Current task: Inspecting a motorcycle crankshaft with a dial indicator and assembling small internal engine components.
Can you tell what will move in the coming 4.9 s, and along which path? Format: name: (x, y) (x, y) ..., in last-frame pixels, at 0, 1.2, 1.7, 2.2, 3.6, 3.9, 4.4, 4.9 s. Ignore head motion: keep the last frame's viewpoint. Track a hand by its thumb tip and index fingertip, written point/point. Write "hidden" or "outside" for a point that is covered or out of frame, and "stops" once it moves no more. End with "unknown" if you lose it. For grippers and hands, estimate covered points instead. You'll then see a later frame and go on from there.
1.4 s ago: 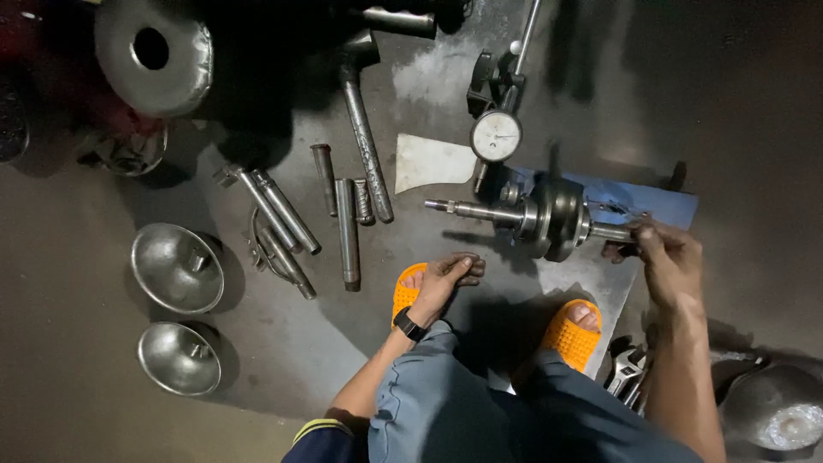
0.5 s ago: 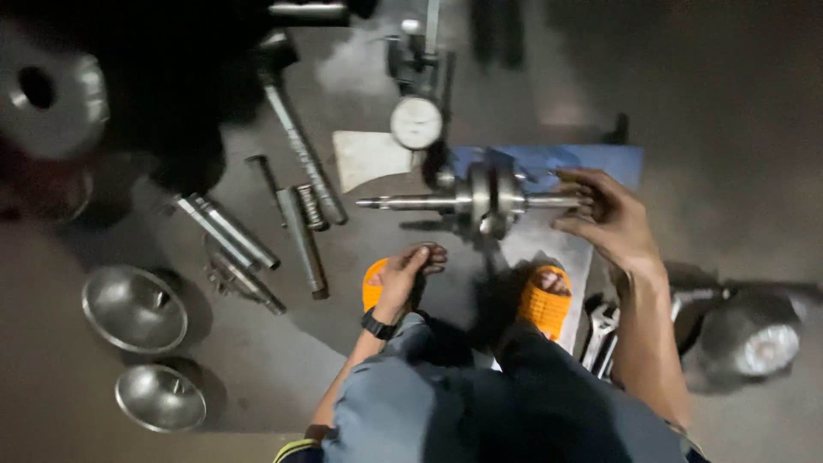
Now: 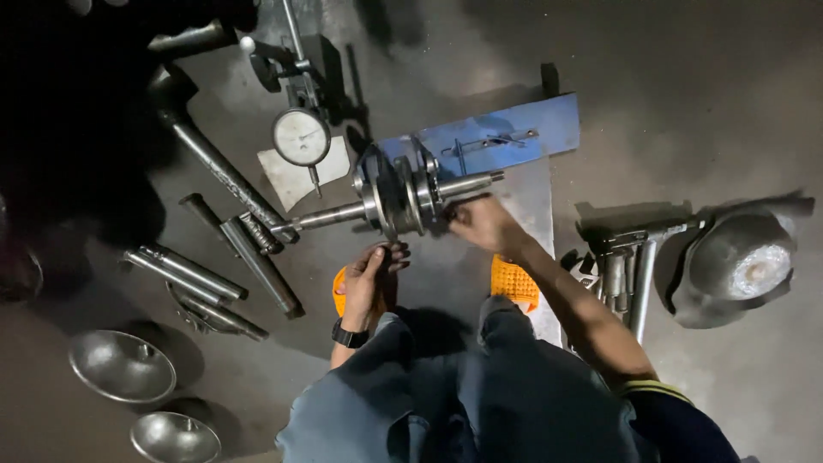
steel crankshaft with connecting rod: (400, 195) (400, 195) (432, 192) (395, 203) (355, 203) (319, 207) (364, 201) (331, 209)
dial indicator on magnetic stand: (300, 134) (300, 134) (339, 124) (301, 146) (266, 155) (232, 159) (260, 155) (265, 150)
blue metal V-block stand: (482, 141) (482, 141) (482, 142) (434, 152) stops
left hand: (382, 247)/(390, 244) (300, 132)/(226, 82) (318, 99)/(278, 33) (310, 101)/(242, 52) (253, 119)/(265, 140) (246, 113)/(269, 125) (276, 103)/(284, 105) (280, 105)/(284, 114)
right hand: (435, 224)/(448, 224) (522, 159)/(490, 132) (528, 149)/(527, 138) (536, 143)/(527, 141) (507, 151)/(501, 161) (468, 174)/(464, 181) (482, 177)/(488, 172) (464, 184)/(470, 188)

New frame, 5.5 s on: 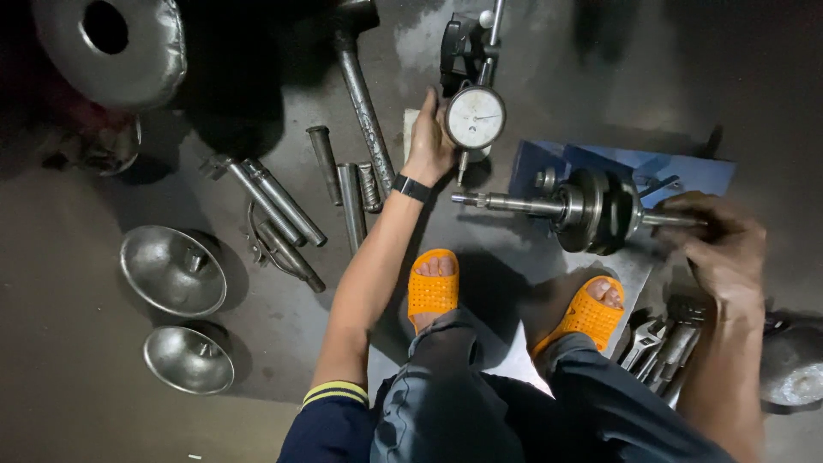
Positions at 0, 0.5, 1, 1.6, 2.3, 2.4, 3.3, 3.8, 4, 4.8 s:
left hand: (430, 89)/(460, 91) (459, 96)/(455, 91) (479, 75)/(449, 8) (464, 80)/(447, 17) (449, 81)/(445, 19) (448, 83)/(445, 19) (451, 77)/(444, 19) (463, 77)/(444, 15) (467, 80)/(445, 17) (436, 85)/(445, 19)
right hand: (662, 237)/(673, 207) (692, 216)/(674, 221) (703, 232)/(673, 199) (680, 233)/(674, 212) (685, 233)/(669, 211) (688, 232)/(668, 211) (688, 237)/(678, 208) (734, 225)/(705, 221) (671, 240)/(676, 216) (688, 230)/(668, 228)

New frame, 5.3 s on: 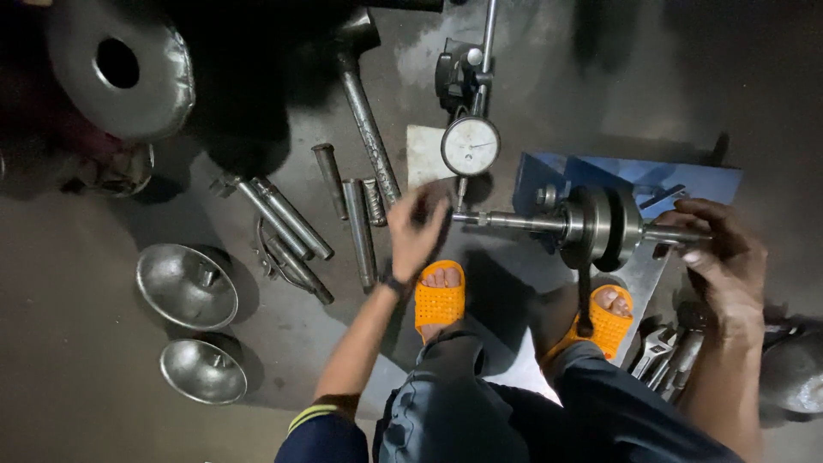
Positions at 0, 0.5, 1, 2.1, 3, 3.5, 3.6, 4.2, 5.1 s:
steel crankshaft with connecting rod: (601, 228) (598, 227) (600, 228) (597, 227) (598, 225) outside outside (166, 271) (147, 148)
metal-handled hammer: (365, 118) (365, 118) (365, 118) (365, 118) (365, 118) (365, 118) (365, 118) (365, 118) (223, 163)
left hand: (446, 201)/(437, 182) (467, 280)/(470, 269) (468, 278)/(472, 267) (467, 274)/(471, 267) (523, 225)/(524, 239) outside outside (160, 309)/(154, 304) (101, 152)/(134, 148)
right hand: (685, 256)/(680, 211) (688, 243)/(675, 235) (693, 251)/(688, 214) (674, 249)/(680, 228) (635, 239)/(650, 193) outside outside (261, 97)/outside (96, 158)/(100, 162)

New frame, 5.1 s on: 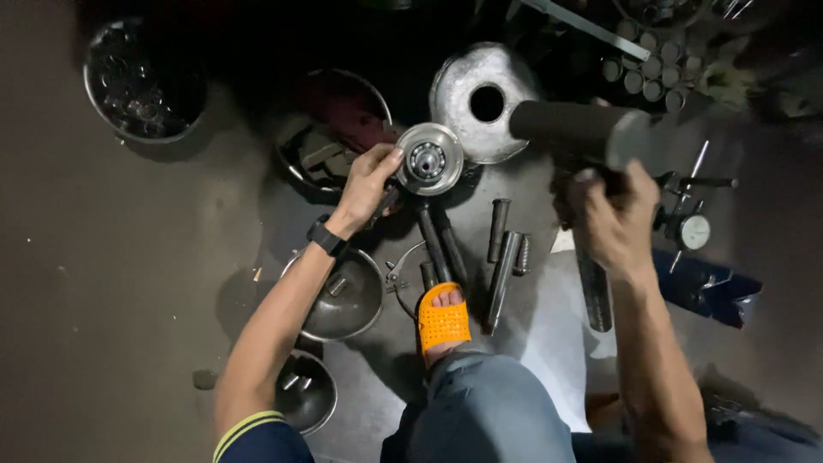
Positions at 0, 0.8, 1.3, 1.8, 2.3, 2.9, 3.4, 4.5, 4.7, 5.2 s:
steel crankshaft with connecting rod: (428, 159) (425, 163) (381, 233) (383, 263) (704, 313) outside (757, 313) (722, 307) (717, 308) (712, 310)
metal-handled hammer: (588, 193) (630, 159) (583, 215) (570, 209) (602, 204) stops
left hand: (398, 151)/(401, 155) (393, 149)/(397, 167) (356, 240)/(359, 240) (373, 279)/(369, 264) (669, 318)/(672, 291) (814, 344)/(800, 321) (713, 302)/(712, 297) (673, 313)/(665, 299) (659, 325)/(657, 319) (655, 327)/(653, 320)
right hand: (583, 167)/(575, 170) (634, 160)/(613, 192) (583, 177)/(584, 176) (579, 140)/(580, 130) (790, 353)/(817, 334) outside (784, 323)/(797, 318) (792, 323)/(773, 312) (786, 317)/(770, 329) (766, 331)/(768, 318)

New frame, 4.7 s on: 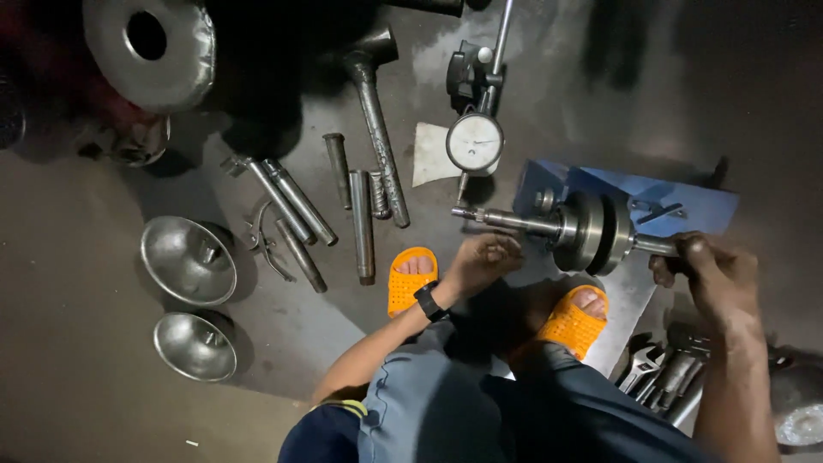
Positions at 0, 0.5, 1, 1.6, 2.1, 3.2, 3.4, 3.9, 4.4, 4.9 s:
left hand: (520, 262)/(518, 255) (518, 265)/(518, 256) (469, 194)/(468, 189) (476, 96)/(459, 38) (453, 106)/(457, 42) (477, 101)/(459, 42) (452, 121)/(441, 47) (472, 280)/(473, 276) (472, 278)/(476, 262) (472, 275)/(477, 261)
right hand: (685, 238)/(661, 258) (662, 260)/(670, 240) (661, 254)/(661, 243) (656, 268)/(666, 235) (664, 264)/(667, 243) (693, 256)/(661, 239) (681, 240)/(657, 255) (696, 258)/(665, 235) (663, 265)/(666, 249) (675, 253)/(670, 247)

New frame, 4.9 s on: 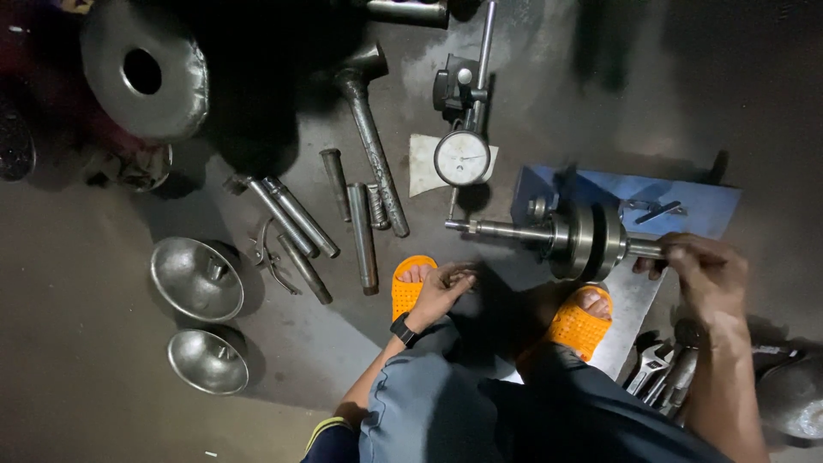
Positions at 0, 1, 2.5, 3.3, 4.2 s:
steel crankshaft with connecting rod: (586, 242) (585, 239) (557, 231) (569, 227) (596, 240)
left hand: (471, 280)/(475, 266) (470, 278)/(475, 265) (477, 266)/(470, 258) (393, 255)/(385, 245) (543, 257)/(552, 237)
right hand: (671, 251)/(666, 245) (654, 270)/(666, 239) (818, 229)/(763, 206) (600, 312)/(597, 295) (678, 299)/(680, 272)

